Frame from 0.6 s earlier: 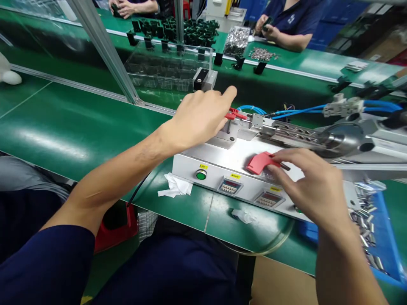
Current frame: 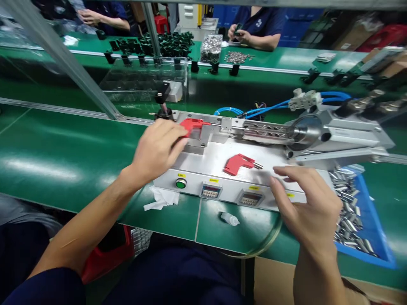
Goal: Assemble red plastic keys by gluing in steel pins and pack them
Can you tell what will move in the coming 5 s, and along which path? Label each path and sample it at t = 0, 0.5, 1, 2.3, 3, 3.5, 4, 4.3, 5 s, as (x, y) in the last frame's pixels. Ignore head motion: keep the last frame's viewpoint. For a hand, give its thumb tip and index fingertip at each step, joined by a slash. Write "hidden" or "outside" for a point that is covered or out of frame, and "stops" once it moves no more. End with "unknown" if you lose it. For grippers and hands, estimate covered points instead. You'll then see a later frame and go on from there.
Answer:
red plastic key: hidden hidden hidden hidden hidden outside (278, 283) (205, 236) (194, 221)
white glue bottle: (229, 219) (229, 219) (229, 219) (229, 219) (229, 219) (229, 219) (229, 219) (229, 219) (242, 235)
left hand: (184, 139)/(186, 138) (180, 182)/(183, 181) (187, 185)/(187, 185) unknown
right hand: (269, 176)/(265, 169) (284, 202)/(285, 199) (284, 214)/(287, 204) outside outside outside (286, 288)/(276, 289) (239, 233)/(243, 221) (235, 229)/(234, 232)

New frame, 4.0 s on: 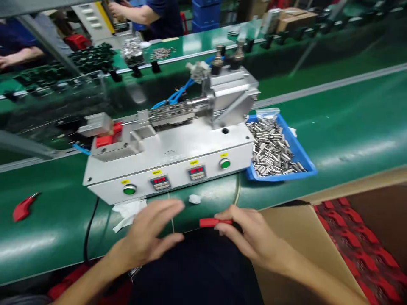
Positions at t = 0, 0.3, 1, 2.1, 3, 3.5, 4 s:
red plastic key: (214, 223) (162, 220) (147, 212) (151, 213) (152, 220) hidden hidden
white glue bottle: (195, 199) (195, 199) (197, 202) (190, 208) (188, 204) (199, 197) (199, 197)
left hand: (186, 228)/(188, 206) (166, 215)/(167, 221) (145, 206)/(157, 211) (151, 209)/(159, 217) (150, 211)/(155, 205) unknown
right hand: (217, 223)/(216, 229) (191, 202)/(191, 190) (182, 200)/(187, 203) (179, 205)/(182, 211) (187, 209)/(190, 201) (228, 198)/(223, 187) (248, 148)/(257, 155)

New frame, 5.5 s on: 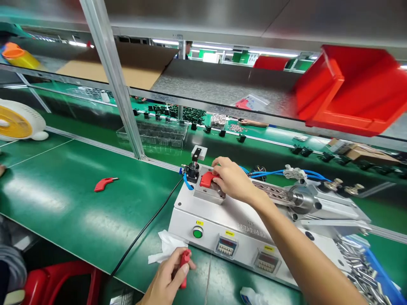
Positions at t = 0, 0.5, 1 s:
red plastic key: (208, 179) (241, 222) (246, 223)
red plastic key: (184, 263) (213, 177) (215, 179)
left hand: (187, 258)/(192, 255) (207, 179)/(209, 173) (209, 180)/(208, 180)
right hand: (214, 173)/(213, 177) (250, 220)/(246, 219) (259, 228)/(254, 222)

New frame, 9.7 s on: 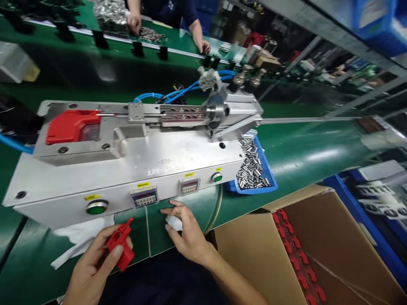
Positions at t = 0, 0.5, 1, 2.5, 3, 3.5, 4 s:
red plastic key: (71, 125) (71, 125) (71, 125) (105, 109) (146, 155) (143, 153) (143, 153)
red plastic key: (121, 245) (130, 237) (140, 226) (16, 105) (84, 114) (81, 106) (76, 106)
left hand: (121, 239)/(120, 227) (138, 232)/(132, 221) (146, 227)/(147, 215) (7, 120)/(18, 101) (82, 116)/(77, 106) (109, 147)/(82, 91) (111, 145)/(87, 107)
right hand: (167, 225)/(167, 219) (245, 178)/(239, 177) unknown

